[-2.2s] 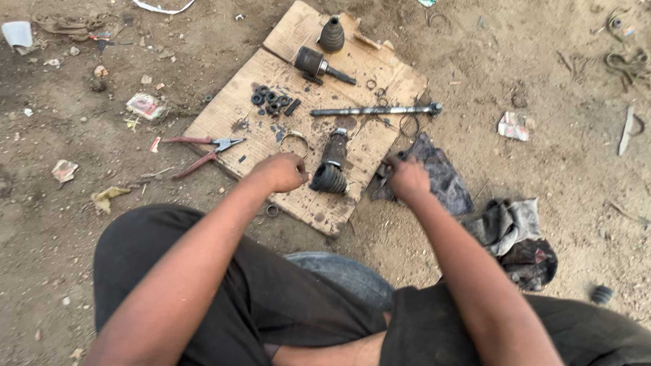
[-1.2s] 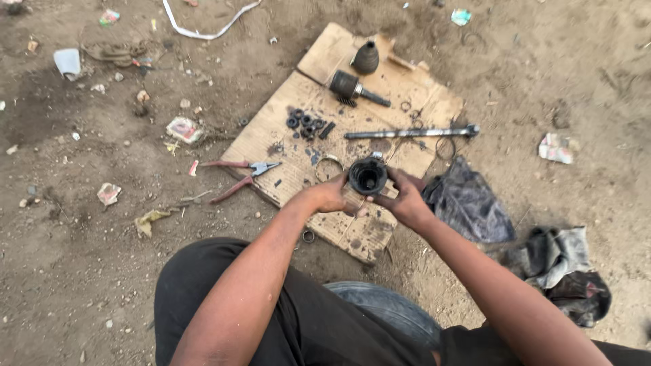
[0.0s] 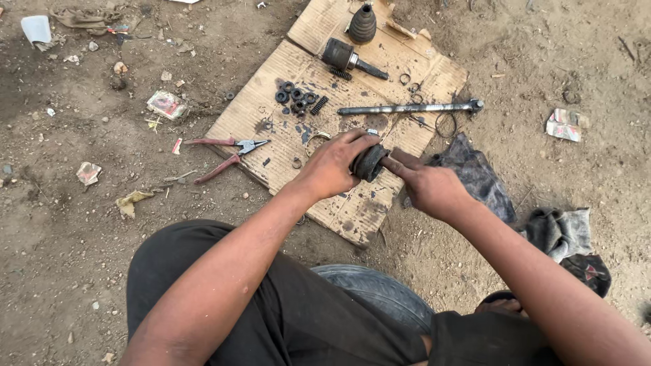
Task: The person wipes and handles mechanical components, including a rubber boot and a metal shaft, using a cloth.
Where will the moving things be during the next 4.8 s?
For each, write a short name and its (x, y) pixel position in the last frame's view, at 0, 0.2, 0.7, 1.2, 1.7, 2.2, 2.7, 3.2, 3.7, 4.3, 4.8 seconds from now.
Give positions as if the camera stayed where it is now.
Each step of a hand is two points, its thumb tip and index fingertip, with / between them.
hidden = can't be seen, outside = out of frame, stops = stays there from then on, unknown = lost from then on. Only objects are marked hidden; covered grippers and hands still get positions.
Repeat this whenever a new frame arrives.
black ribbed rubber boot: (369, 162) (370, 158) (370, 151) (369, 147) (371, 142) (375, 138) (375, 142) (382, 137) (382, 149) (365, 163) (374, 142)
left hand: (355, 185)/(375, 140) (359, 178)/(376, 135) (361, 171)/(374, 127) (356, 148)/(368, 119) (360, 164)/(377, 116) (354, 150)/(376, 107) (356, 158)/(381, 114) (364, 137)/(395, 118) (367, 168)/(391, 118) (365, 193)/(362, 160) (364, 173)/(365, 116)
right hand: (413, 187)/(385, 160) (401, 184)/(384, 152) (401, 191)/(380, 154) (379, 191)/(365, 155) (383, 187)/(370, 154) (387, 180)/(374, 147) (389, 183)/(380, 154) (389, 186)/(374, 158) (394, 182)/(378, 155) (389, 188)/(376, 170) (395, 175)/(380, 157)

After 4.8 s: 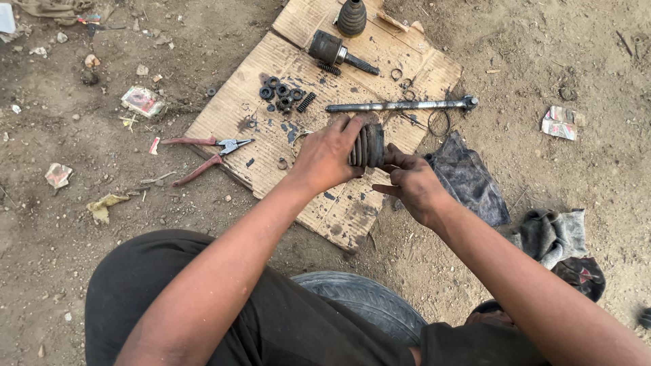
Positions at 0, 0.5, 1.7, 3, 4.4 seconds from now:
left hand: (357, 176)/(358, 118) (356, 135)/(376, 117) (356, 166)/(365, 112) (352, 163)/(374, 119) (353, 159)/(361, 114)

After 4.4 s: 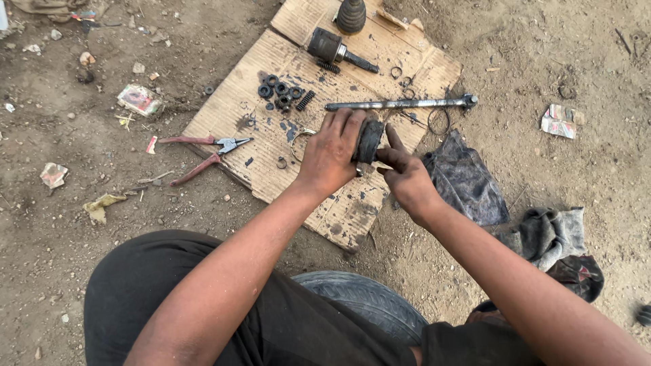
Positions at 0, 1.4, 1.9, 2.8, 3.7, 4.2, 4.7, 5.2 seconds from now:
black ribbed rubber boot: (368, 141) (367, 119) (356, 122) (358, 121) (378, 135) (370, 139) stops
dark blue-grey greasy cloth: (464, 180) (455, 177) (458, 181) (452, 179) (449, 183) (463, 185) (464, 176) (461, 179)
left hand: (354, 158)/(362, 113) (348, 136)/(359, 96) (337, 143)/(348, 94) (334, 138)/(350, 96) (376, 161)/(375, 106) (369, 166)/(361, 113) stops
right hand: (387, 179)/(371, 156) (442, 183)/(480, 158) (444, 198)/(455, 188) (454, 199)/(477, 182) (499, 143)/(465, 129) (433, 201)/(438, 189) (438, 192)/(438, 189) (436, 193)/(439, 189)

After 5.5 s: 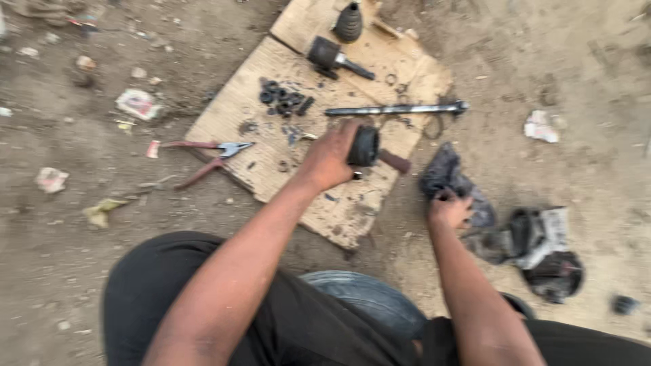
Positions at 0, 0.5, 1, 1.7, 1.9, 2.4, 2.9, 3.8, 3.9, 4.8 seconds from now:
black ribbed rubber boot: (363, 145) (358, 135) (377, 147) (381, 151) (384, 146) (386, 144) (384, 150) (384, 155) (384, 154) (383, 162)
dark blue-grey greasy cloth: (453, 184) (468, 188) stops
left hand: (356, 173)/(363, 121) (368, 163)/(361, 113) (378, 167)/(382, 121) (367, 164)/(388, 126) (371, 162)/(390, 123) (373, 143)/(392, 117) (356, 163)/(389, 125) (363, 149)/(400, 135) (359, 151)/(400, 132) (358, 168)/(393, 139)
right hand: (437, 199)/(438, 195) (477, 170)/(479, 144) (417, 172)/(381, 152) (395, 175)/(386, 152) (392, 177)/(385, 149) (373, 182)/(372, 155) (379, 182)/(376, 154) (380, 183)/(364, 157) (385, 181)/(374, 153) (376, 190)/(370, 170)

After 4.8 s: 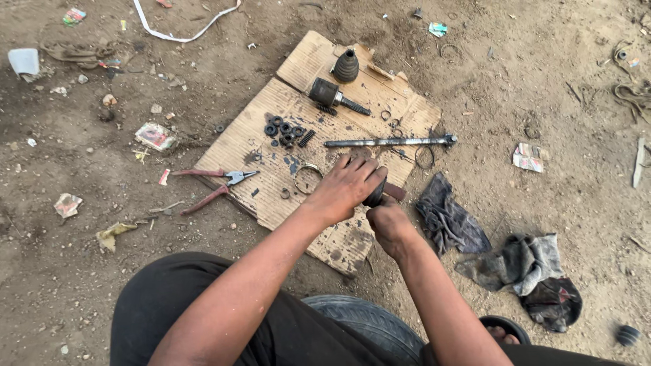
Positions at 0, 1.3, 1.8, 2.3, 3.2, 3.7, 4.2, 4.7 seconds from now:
black ribbed rubber boot: (374, 190) (375, 184) (349, 160) (342, 157) (339, 151) (357, 165) (372, 174) (372, 197)
dark blue-grey greasy cloth: (450, 218) (450, 218) (450, 218) (451, 209) (445, 198) (473, 231) stops
left hand: (351, 196)/(383, 170) (369, 187)/(389, 170) (330, 165)/(360, 141) (324, 174)/(351, 139) (322, 174)/(345, 133) (344, 176)/(366, 139) (370, 207)/(386, 154) (346, 214)/(385, 174)
right hand: (369, 217)/(363, 198) (373, 207)/(364, 173) (432, 167)/(439, 152) (426, 237)/(461, 213) (450, 235)/(457, 220) (509, 184)/(462, 154) (405, 197)/(395, 181) (407, 200)/(377, 191)

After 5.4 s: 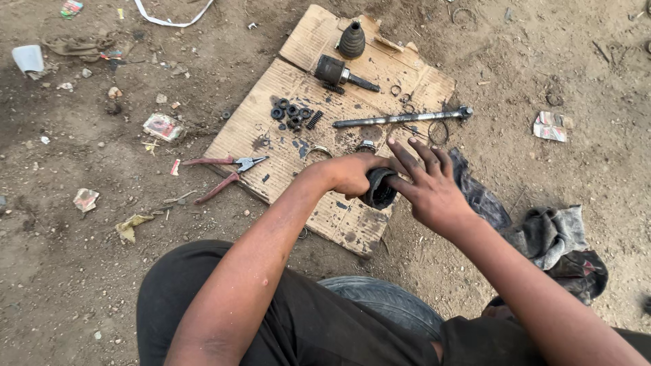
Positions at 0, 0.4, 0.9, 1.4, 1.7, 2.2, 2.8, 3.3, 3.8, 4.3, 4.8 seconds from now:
black ribbed rubber boot: (379, 188) (377, 183) (384, 175) (400, 151) (403, 152) (405, 140) (377, 154) (369, 169) (367, 163) (364, 163) (311, 133)
left hand: (376, 195)/(395, 169) (378, 192)/(392, 169) (375, 181)/(394, 162) (402, 156)/(425, 148) (409, 165)/(426, 155) (391, 138)/(399, 104) (363, 129)/(362, 132) (339, 111)/(343, 130) (326, 96)/(343, 115) (320, 90)/(354, 114) (256, 81)/(286, 95)
right hand: (421, 196)/(389, 185) (407, 195)/(387, 183) (409, 194)/(392, 185) (396, 195)/(395, 167) (410, 190)/(397, 154) (430, 177)/(412, 141) (400, 189)/(385, 163) (387, 197)/(381, 155) (372, 211)/(360, 172) (366, 220)/(354, 171) (396, 198)/(395, 176)

